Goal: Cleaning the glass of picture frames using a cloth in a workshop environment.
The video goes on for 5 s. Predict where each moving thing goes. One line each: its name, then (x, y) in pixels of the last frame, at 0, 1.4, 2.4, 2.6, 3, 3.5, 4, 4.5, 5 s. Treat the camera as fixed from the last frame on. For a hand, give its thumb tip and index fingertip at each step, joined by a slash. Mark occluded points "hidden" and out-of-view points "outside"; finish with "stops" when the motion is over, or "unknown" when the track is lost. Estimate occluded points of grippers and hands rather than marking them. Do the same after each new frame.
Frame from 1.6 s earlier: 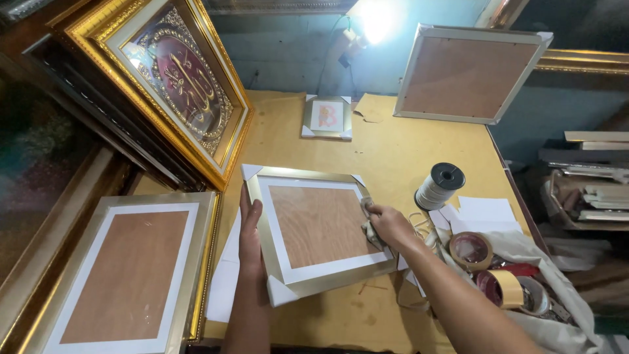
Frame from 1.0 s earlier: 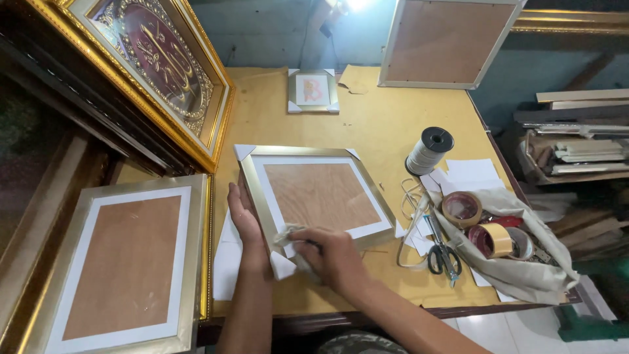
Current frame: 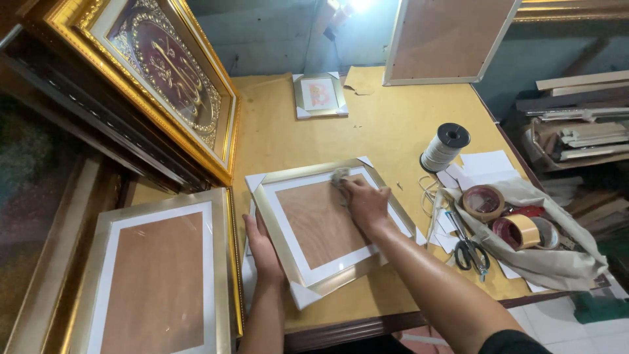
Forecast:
champagne picture frame with white corner protectors: (330, 222) (352, 220) (490, 143) (528, 88) outside (476, 28) (465, 33) (447, 45) (447, 45)
grey cleaning cloth: (341, 182) hidden hidden hidden hidden hidden hidden hidden (454, 209)
left hand: (245, 208)/(260, 191) (253, 212)/(252, 211) (413, 118)/(410, 127) (441, 82)/(428, 81) outside (447, 27)/(414, 19) (436, 35)/(407, 25) (390, 127)/(379, 116) (355, 191)/(350, 171)
right hand: (342, 187)/(342, 185) (443, 196)/(432, 202) (584, 139)/(586, 145) outside/(622, 80) outside (545, 20)/(544, 18) (518, 22)/(531, 17) (515, 74)/(511, 68) (464, 136)/(451, 134)

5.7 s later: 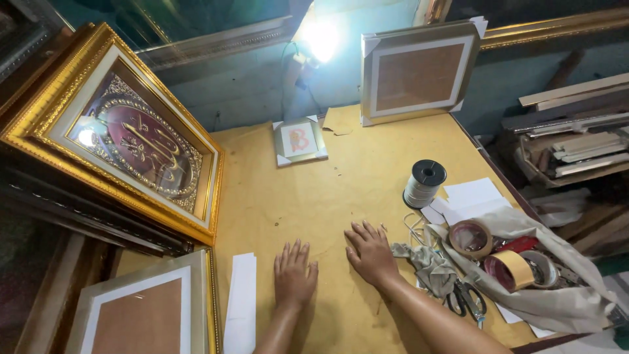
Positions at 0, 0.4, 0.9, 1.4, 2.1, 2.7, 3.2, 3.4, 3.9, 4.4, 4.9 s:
champagne picture frame with white mat: (140, 323) (140, 323) (140, 323) (140, 323) (140, 323) (140, 323) outside outside outside outside (182, 300)
left hand: (314, 263)/(308, 244) (313, 263)/(303, 235) (309, 262)/(302, 244) (310, 263)/(303, 244) (296, 314)/(288, 295) outside/(197, 352) outside outside outside outside outside
right hand: (347, 248)/(345, 232) (350, 249)/(348, 222) (350, 248)/(346, 232) (352, 247)/(348, 231) (351, 252)/(345, 234) (356, 251)/(348, 234) (355, 248)/(348, 232) (354, 249)/(346, 233) (357, 257)/(352, 248) (338, 251)/(340, 252) (352, 252)/(344, 233)

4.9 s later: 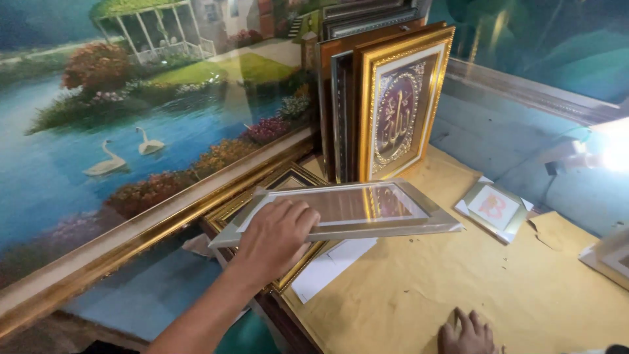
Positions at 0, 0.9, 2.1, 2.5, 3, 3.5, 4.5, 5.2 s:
champagne picture frame with white mat: (336, 208) (435, 290) (429, 293) (427, 293) (424, 294) (424, 294) (433, 287) (425, 287)
grey cleaning cloth: outside outside outside outside outside outside outside (499, 315)
left hand: (296, 232)/(309, 226) (407, 291)/(411, 299) (410, 321)/(398, 305) (383, 264)/(382, 240) (371, 254)/(365, 233) (373, 255)/(367, 234) (392, 240)/(396, 227) (388, 231)/(396, 239)
right hand: (448, 327)/(457, 308) outside outside outside outside outside outside (477, 337)/(488, 325)

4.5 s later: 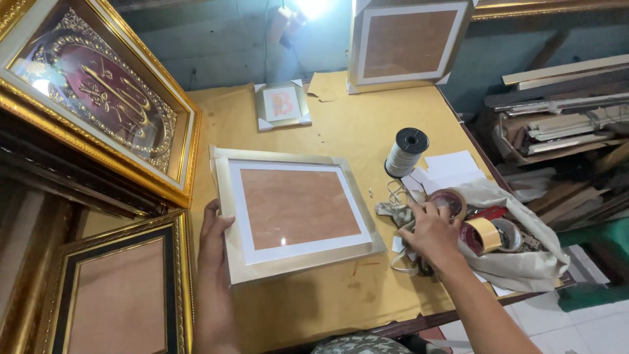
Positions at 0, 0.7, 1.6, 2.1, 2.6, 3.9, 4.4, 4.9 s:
champagne picture frame with white mat: (298, 207) (293, 214) (296, 210) (295, 215) (295, 215) (278, 213) (287, 221) (286, 218)
grey cleaning cloth: (403, 221) (338, 208) (336, 176) (315, 163) (324, 176) (176, 221) (313, 183) (190, 216)
left hand: (234, 219)/(226, 203) (222, 217)/(235, 214) (235, 207)/(240, 194) (241, 219)/(250, 216) (233, 208)/(240, 200) (231, 210)/(246, 198) (228, 222)/(237, 215) (196, 216)/(241, 196)
right hand: (402, 231)/(410, 206) (346, 212)/(344, 197) (327, 191)/(338, 182) (303, 181)/(311, 167) (321, 184)/(330, 173) (245, 259)/(242, 219) (326, 197)/(337, 184) (228, 250)/(231, 214)

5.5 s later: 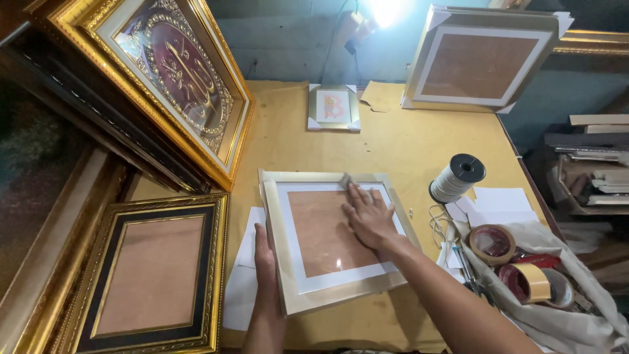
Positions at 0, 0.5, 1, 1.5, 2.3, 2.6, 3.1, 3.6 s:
champagne picture frame with white mat: (336, 232) (342, 228) (338, 230) (344, 229) (348, 216) (346, 219) (345, 226) (338, 231)
grey cleaning cloth: (349, 187) (364, 209) (367, 186) (385, 194) (316, 235) (392, 217) (296, 256) (385, 211)
left hand: (260, 223)/(289, 212) (281, 218)/(289, 213) (281, 219)/(289, 212) (294, 224)/(282, 202) (296, 201)/(273, 177) (292, 208)/(269, 185) (289, 224)/(271, 204) (285, 231)/(272, 216)
right hand: (345, 203)/(350, 180) (352, 225)/(360, 206) (352, 196)/(361, 184) (380, 201)/(385, 193) (321, 251)/(321, 226) (393, 224)/(390, 213) (313, 264)/(303, 254) (393, 223)/(389, 213)

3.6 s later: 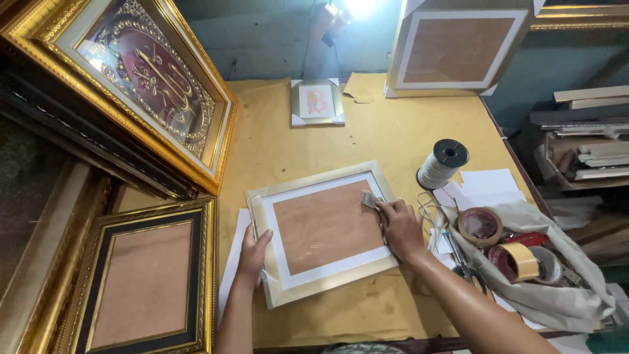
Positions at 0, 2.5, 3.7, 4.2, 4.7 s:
champagne picture frame with white mat: (326, 226) (340, 225) stops
grey cleaning cloth: (372, 203) (404, 219) stops
black and gold picture frame: (142, 285) (142, 285) (142, 285) (142, 285) (156, 294)
left hand: (272, 231)/(259, 217) (291, 207)/(273, 196) (238, 296)/(194, 273) (225, 293)/(194, 274) (226, 289)/(195, 273)
right hand: (380, 214)/(376, 205) (386, 122)/(383, 87) (343, 230)/(339, 208) stops

